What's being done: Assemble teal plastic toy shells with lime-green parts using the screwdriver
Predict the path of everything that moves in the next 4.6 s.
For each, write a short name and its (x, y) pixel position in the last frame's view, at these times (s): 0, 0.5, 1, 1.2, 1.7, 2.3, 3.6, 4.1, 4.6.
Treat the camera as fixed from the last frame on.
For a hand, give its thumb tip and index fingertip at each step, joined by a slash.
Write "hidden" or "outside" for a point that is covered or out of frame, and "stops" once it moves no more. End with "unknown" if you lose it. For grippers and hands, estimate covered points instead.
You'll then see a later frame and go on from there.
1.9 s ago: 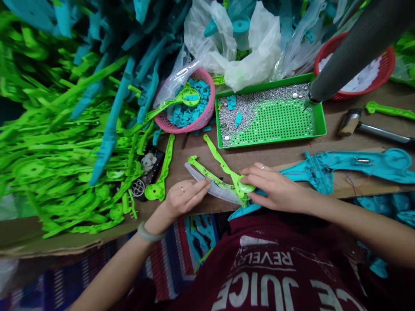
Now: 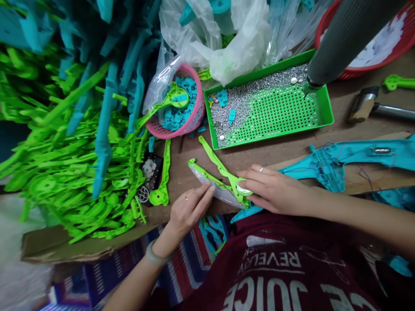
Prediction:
lime-green arm cover piece: (224, 170) (223, 170) (223, 171) (223, 171) (222, 171) (221, 175) (213, 181) (219, 166) (219, 163)
lime-green arm with clear blade: (213, 183) (214, 186) (218, 190) (218, 190) (217, 188) (217, 189) (203, 186) (210, 183) (218, 183)
left hand: (207, 197)/(216, 188) (216, 196)/(219, 188) (219, 191)/(223, 189) (220, 191)/(223, 190) (220, 195)/(224, 191) (222, 197)/(227, 190) (218, 206)/(233, 205) (221, 207)/(235, 201) (220, 206)/(228, 199)
right hand: (248, 197)/(241, 192) (249, 198)/(241, 189) (248, 198)/(240, 190) (248, 199)/(240, 191) (248, 199)/(241, 189) (247, 201)/(239, 192) (254, 203)/(232, 202) (252, 197)/(231, 191) (254, 195)/(237, 180)

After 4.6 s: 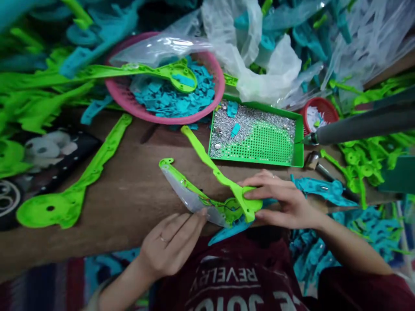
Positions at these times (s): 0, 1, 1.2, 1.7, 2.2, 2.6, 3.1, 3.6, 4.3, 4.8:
lime-green arm cover piece: (220, 177) (203, 194) (203, 194) (199, 191) (199, 187) (205, 193) (207, 194) (208, 189) (204, 199) (214, 204)
lime-green arm with clear blade: (196, 198) (193, 199) (192, 196) (190, 191) (190, 189) (196, 196) (194, 194) (197, 190) (196, 203) (204, 205)
left hand: (195, 229)/(206, 220) (201, 226)/(209, 220) (203, 228)/(211, 220) (203, 227)/(217, 227) (205, 230)/(221, 224) (224, 232)/(233, 222) (229, 230)/(233, 215) (214, 226)/(230, 218) (232, 235)/(237, 217) (230, 242)/(235, 220)
right hand: (255, 218)/(244, 201) (243, 224)/(229, 217) (242, 222)/(225, 218) (246, 219)/(224, 224) (249, 218)/(225, 218) (243, 222)/(228, 216) (244, 224)/(227, 204) (238, 225)/(232, 202) (228, 189)/(239, 206) (79, 180)/(153, 192)

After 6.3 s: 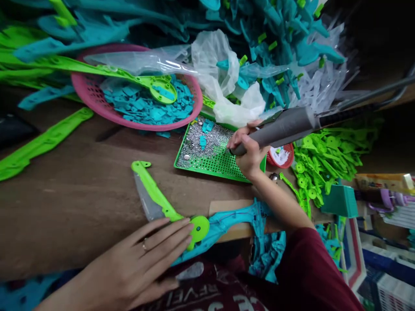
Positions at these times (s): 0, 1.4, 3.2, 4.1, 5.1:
lime-green arm cover piece: (167, 209) (177, 200) (179, 211) (174, 215) (175, 213)
lime-green arm with clear blade: (153, 208) (168, 208) (167, 215) (165, 223) (161, 216)
grey electric screwdriver: (276, 133) hidden (54, 120) (276, 122) outside
left hand: (176, 266)/(193, 244) (182, 259)/(198, 240) (191, 255)/(201, 237) (252, 240)/(256, 228) (184, 253)/(184, 232)
right hand: (243, 135)/(247, 126) (131, 271)/(140, 259) (14, 189)/(80, 165) (249, 123)/(246, 111) outside/(192, 293)

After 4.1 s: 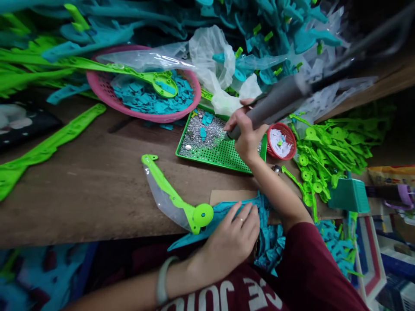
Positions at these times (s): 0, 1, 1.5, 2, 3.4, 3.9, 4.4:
lime-green arm cover piece: (176, 200) (178, 198) (177, 198) (176, 197) (167, 205) (171, 202) (171, 197)
lime-green arm with clear blade: (168, 206) (165, 200) (166, 201) (165, 200) (154, 207) (160, 210) (163, 208)
grey electric screwdriver: (269, 105) (293, 290) (252, 310) outside hidden (288, 171) (216, 252)
left hand: (251, 227)/(255, 215) (185, 235)/(185, 215) (185, 234)/(185, 214) (177, 228)/(186, 216) (171, 217)/(168, 198) (172, 216)/(174, 194) (174, 211)/(175, 195)
right hand: (242, 107)/(241, 98) (187, 283)/(186, 261) (176, 303)/(176, 258) outside/(176, 285) unknown

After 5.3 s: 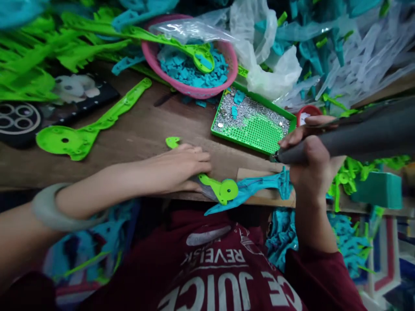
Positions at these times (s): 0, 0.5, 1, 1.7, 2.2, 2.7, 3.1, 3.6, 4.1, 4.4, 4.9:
teal plastic toy shell: (280, 182) (293, 163) (294, 159) (291, 157) (289, 158) (286, 162) (284, 173) (232, 202) stops
lime-green arm cover piece: (205, 179) (205, 188) (196, 189) (197, 189) (195, 188) (200, 186) (201, 183) (203, 183) (196, 182) (198, 175) (195, 171)
lime-green arm with clear blade: (204, 188) (203, 195) hidden hidden hidden hidden (202, 193) (205, 194) (182, 184) (190, 181) (191, 179)
grey electric screwdriver: (350, 138) (323, 136) (323, 136) (323, 136) (323, 136) (323, 136) (323, 136) (367, 96) (351, 244) (284, 217) (218, 248)
left hand: (203, 187)/(208, 178) (203, 189)/(194, 190) (197, 194)/(188, 195) (199, 192)/(188, 196) (198, 191)/(187, 195) (201, 196)/(192, 192) (199, 194)/(204, 186) (201, 193)/(207, 184) (214, 207)/(216, 198) (215, 209)/(218, 197) (210, 212)/(218, 207)
right hand: (306, 139)/(307, 125) (220, 181)/(218, 186) (208, 183)/(210, 191) (204, 186)/(213, 189) (204, 182)/(213, 187) (216, 183)/(216, 186) unknown

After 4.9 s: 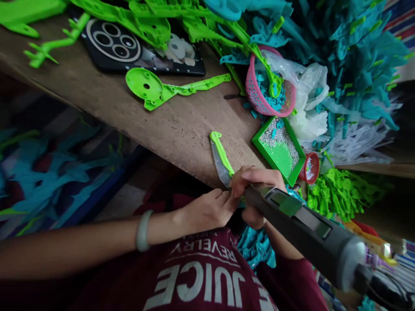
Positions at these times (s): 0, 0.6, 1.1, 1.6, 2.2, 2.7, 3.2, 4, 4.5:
teal plastic toy shell: (242, 204) (242, 204) (242, 204) (242, 204) (253, 200) (257, 202) (273, 209) (276, 210) (267, 202)
lime-green arm cover piece: (227, 165) (228, 166) (232, 163) (238, 157) (241, 153) (257, 158) (266, 155) (269, 157) (275, 165)
lime-green arm with clear blade: (221, 170) (222, 172) (226, 166) (232, 158) (237, 156) (253, 160) (262, 158) (266, 159) (273, 166)
grey electric screwdriver: (302, 226) (310, 217) (301, 241) (370, 217) (339, 159) stops
right hand: (250, 199)/(246, 181) (269, 191)/(256, 168) (235, 210)/(239, 204) (353, 200)/(353, 197) (256, 218)/(260, 217) (323, 238)/(319, 233) (277, 217)/(277, 209) (283, 222)/(282, 211) (302, 189)/(300, 189)

